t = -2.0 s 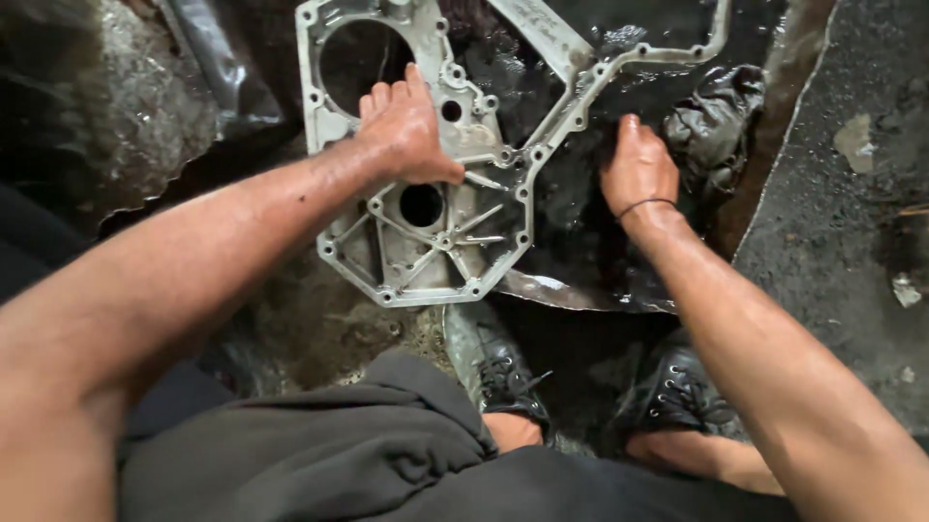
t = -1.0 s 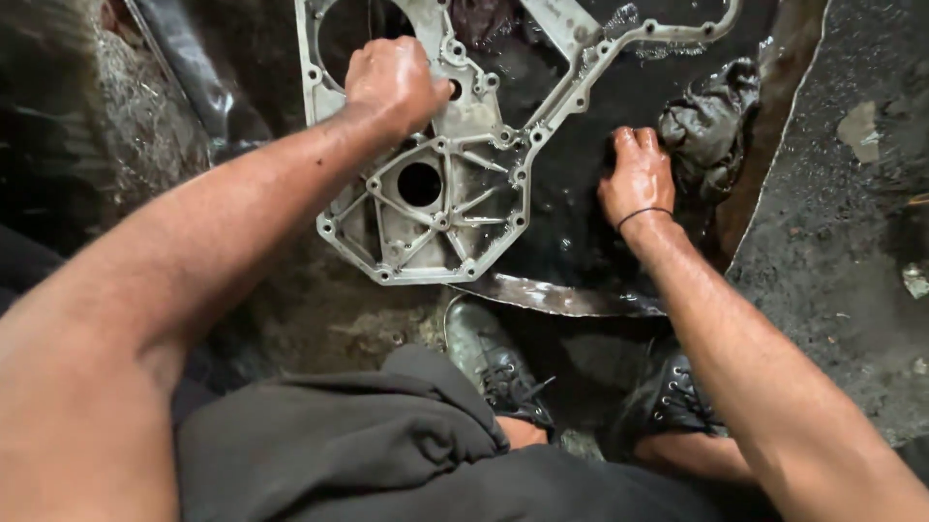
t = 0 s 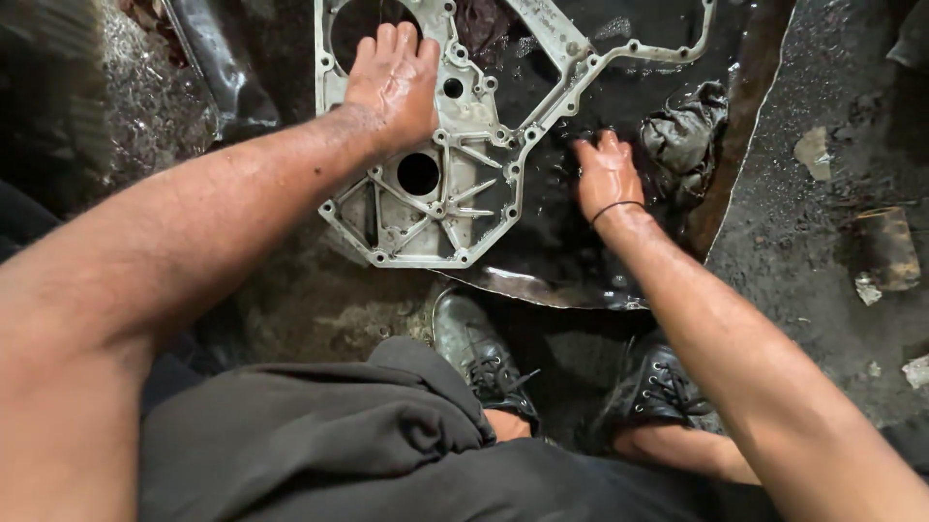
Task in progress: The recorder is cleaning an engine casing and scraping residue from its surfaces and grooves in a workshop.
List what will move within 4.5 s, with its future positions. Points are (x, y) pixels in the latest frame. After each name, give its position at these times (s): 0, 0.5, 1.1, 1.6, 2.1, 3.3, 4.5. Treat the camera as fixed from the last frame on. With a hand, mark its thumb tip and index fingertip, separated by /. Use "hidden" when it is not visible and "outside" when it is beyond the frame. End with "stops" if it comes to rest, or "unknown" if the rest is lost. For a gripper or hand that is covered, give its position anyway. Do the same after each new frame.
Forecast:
silver engine casing: (479, 112) (464, 118) (464, 118) (464, 118) (455, 123) (462, 122) (449, 115)
small thin metal scraper: hidden (609, 107) (567, 122) (530, 136) (529, 132) (525, 151) (489, 141)
left hand: (417, 101)/(416, 58) (504, 108)/(504, 80) (506, 129)/(494, 137) (482, 99)/(472, 71) (463, 104)/(393, 56) (467, 129)/(394, 41) (446, 62)/(388, 51)
right hand: (580, 170)/(579, 142) (586, 140)/(587, 129) (591, 140)/(615, 114) (539, 141)/(547, 122) (531, 148)/(545, 142) (524, 160)/(552, 159) (502, 148)/(531, 161)

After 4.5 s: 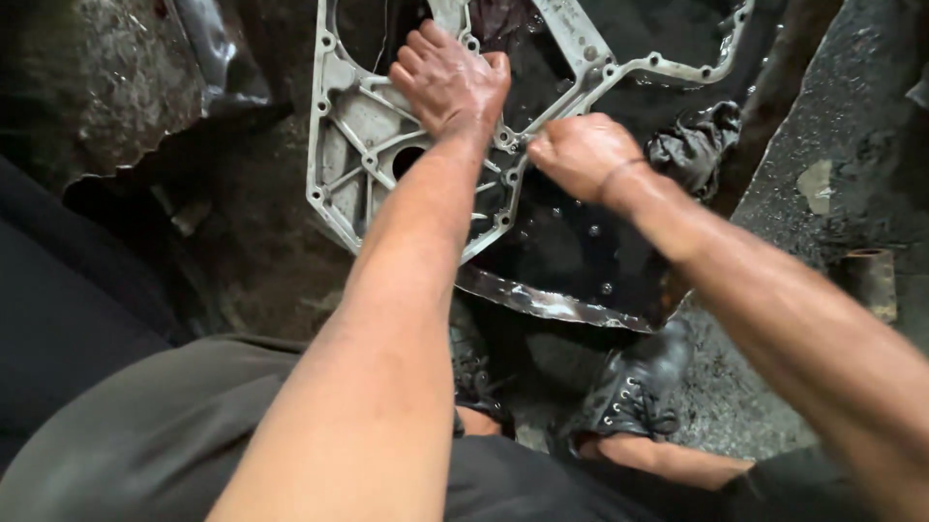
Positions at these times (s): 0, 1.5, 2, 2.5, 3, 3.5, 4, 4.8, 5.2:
small thin metal scraper: (525, 139) (540, 135) (545, 133) (525, 130) (524, 119) (529, 134) (528, 127) (527, 138) (533, 129)
left hand: (488, 59)/(432, 42) (477, 49)/(432, 42) (478, 44)/(433, 41) (484, 41)/(448, 51) (479, 42)/(434, 37) (481, 43)/(421, 20) (475, 47)/(420, 26) (483, 50)/(419, 19) (482, 47)/(425, 21)
right hand: (540, 147)/(563, 162) (548, 111)/(550, 150) (550, 119)/(554, 162) (531, 120)/(551, 146) (532, 109)/(545, 138) (535, 122)/(546, 165) (534, 117)/(546, 150) (531, 138)/(547, 146) (537, 121)/(553, 129)

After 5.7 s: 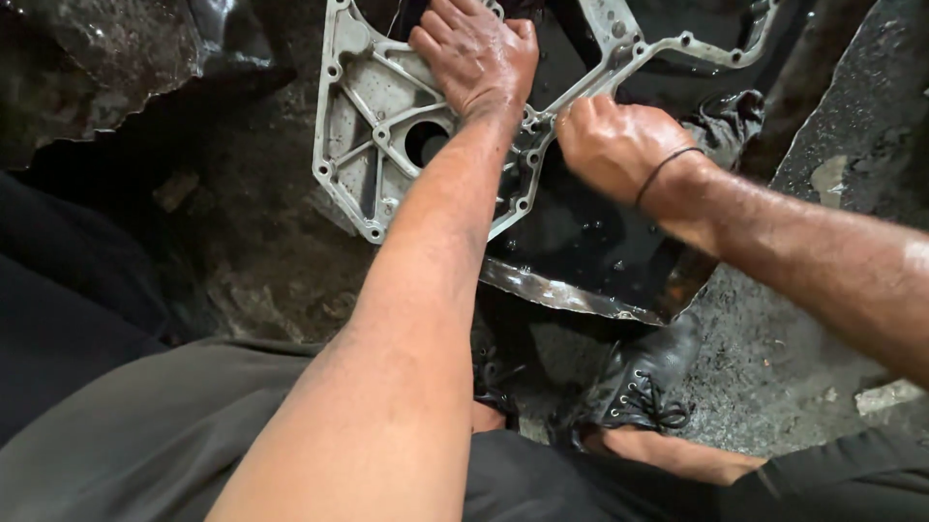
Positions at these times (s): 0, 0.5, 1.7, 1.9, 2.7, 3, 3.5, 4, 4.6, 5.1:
small thin metal scraper: (553, 122) (549, 125) (554, 124) (553, 124) (549, 122) (531, 120) (545, 116) (542, 117) (565, 129) (568, 114)
left hand: (503, 16)/(456, 11) (498, 11)/outside (498, 14)/outside (499, 17)/outside (497, 18)/(451, 9) (496, 19)/(452, 11) (502, 20)/outside (499, 19)/outside (503, 20)/outside (504, 20)/outside
right hand: (587, 136)/(586, 123) (565, 110)/(560, 128) (566, 128)/(578, 134) (595, 135)/(594, 113) (559, 135)/(560, 110) (572, 145)/(554, 128) (569, 134)/(579, 129) (562, 128)/(564, 149) (570, 125)/(578, 147) (579, 106)/(582, 132)

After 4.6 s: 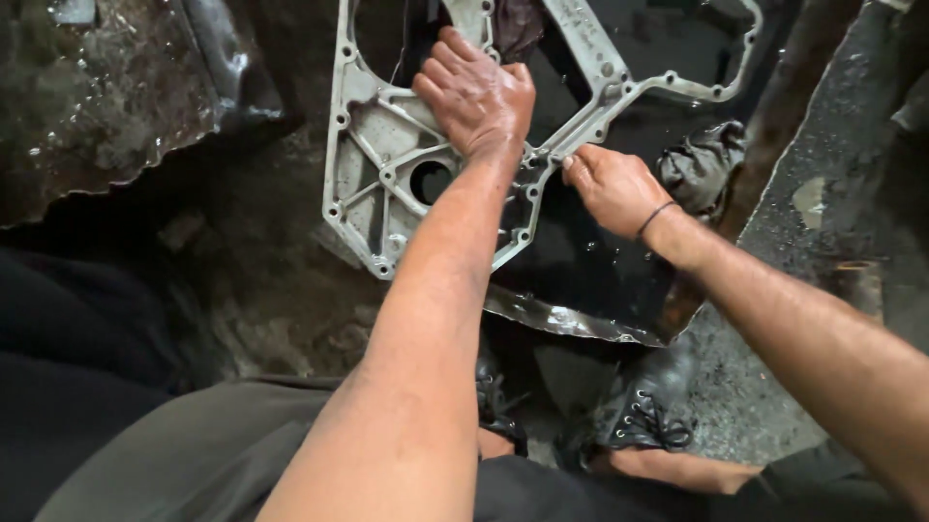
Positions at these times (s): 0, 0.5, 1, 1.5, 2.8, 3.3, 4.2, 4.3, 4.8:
small thin metal scraper: (560, 161) (563, 148) (548, 153) (555, 159) (561, 152) (552, 153) (536, 155) (538, 154) (561, 149)
right hand: (566, 158)/(573, 177) (573, 141)/(577, 164) (572, 167)/(579, 162) (570, 165)/(582, 168) (567, 147)/(579, 167) (567, 95)/(558, 115) (541, 160)/(564, 168) (549, 155)/(576, 160) (562, 150)/(581, 159)

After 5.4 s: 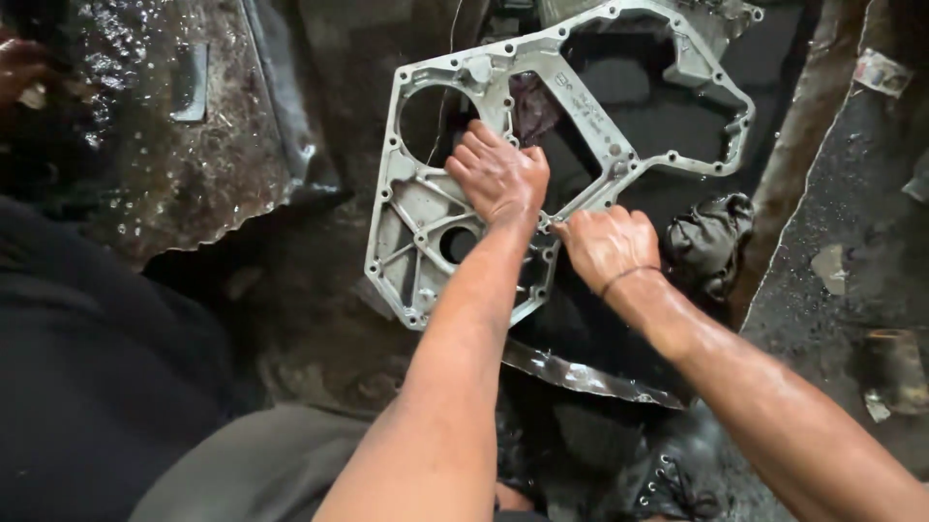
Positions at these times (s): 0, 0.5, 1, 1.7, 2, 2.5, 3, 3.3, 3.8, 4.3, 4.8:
silver engine casing: (527, 193) (545, 197) (545, 199) (526, 201) (527, 195) (528, 197) (527, 202) (525, 200) (526, 199) stops
small thin metal scraper: (553, 225) (569, 228) (573, 220) (583, 228) (564, 227) (560, 224) (565, 227) (555, 222) (561, 226) (559, 224) (558, 217)
left hand: (524, 152)/(480, 135) (538, 152)/(493, 137) (541, 163)/(492, 141) (515, 153)/(467, 133) (519, 148)/(469, 125) (520, 151)/(473, 129) (519, 154)/(471, 134) (518, 154)/(470, 132) (518, 150)/(470, 126) stops
right hand: (556, 233)/(584, 239) (572, 228)/(595, 247) (578, 209)/(594, 230) (588, 228)/(598, 211) (567, 234)/(580, 217) (567, 233)/(584, 227) (566, 234)/(581, 224) (564, 229)/(576, 222) stops

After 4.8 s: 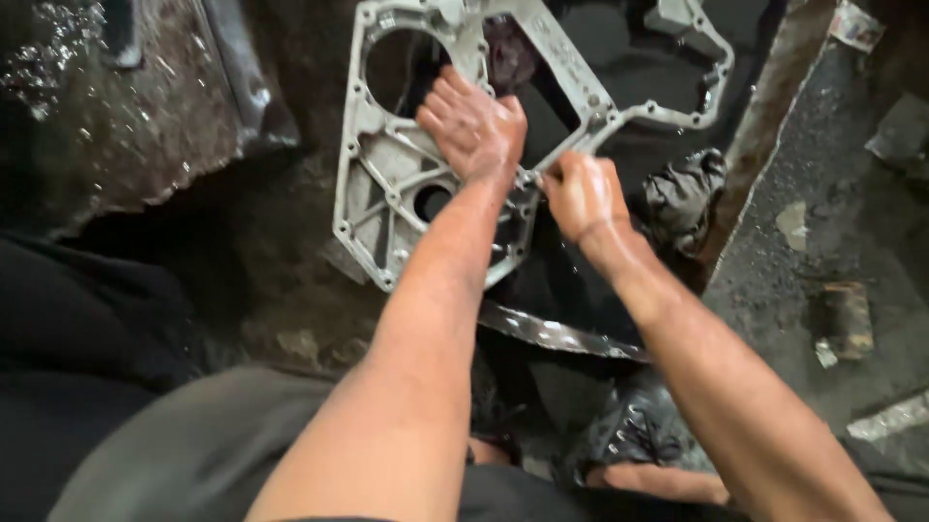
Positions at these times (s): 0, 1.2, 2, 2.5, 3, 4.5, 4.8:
small thin metal scraper: (536, 175) (614, 214) hidden hidden hidden hidden hidden
wire-handled bottle brush: hidden hidden (598, 171) (649, 207) (629, 212) (645, 216) (633, 205)
right hand: (543, 182)/(552, 176) (619, 191)/(630, 206) (613, 194)/(612, 167) (587, 191)/(579, 178) (569, 199)/(563, 178) (569, 195)/(568, 194) (570, 197)/(575, 198)

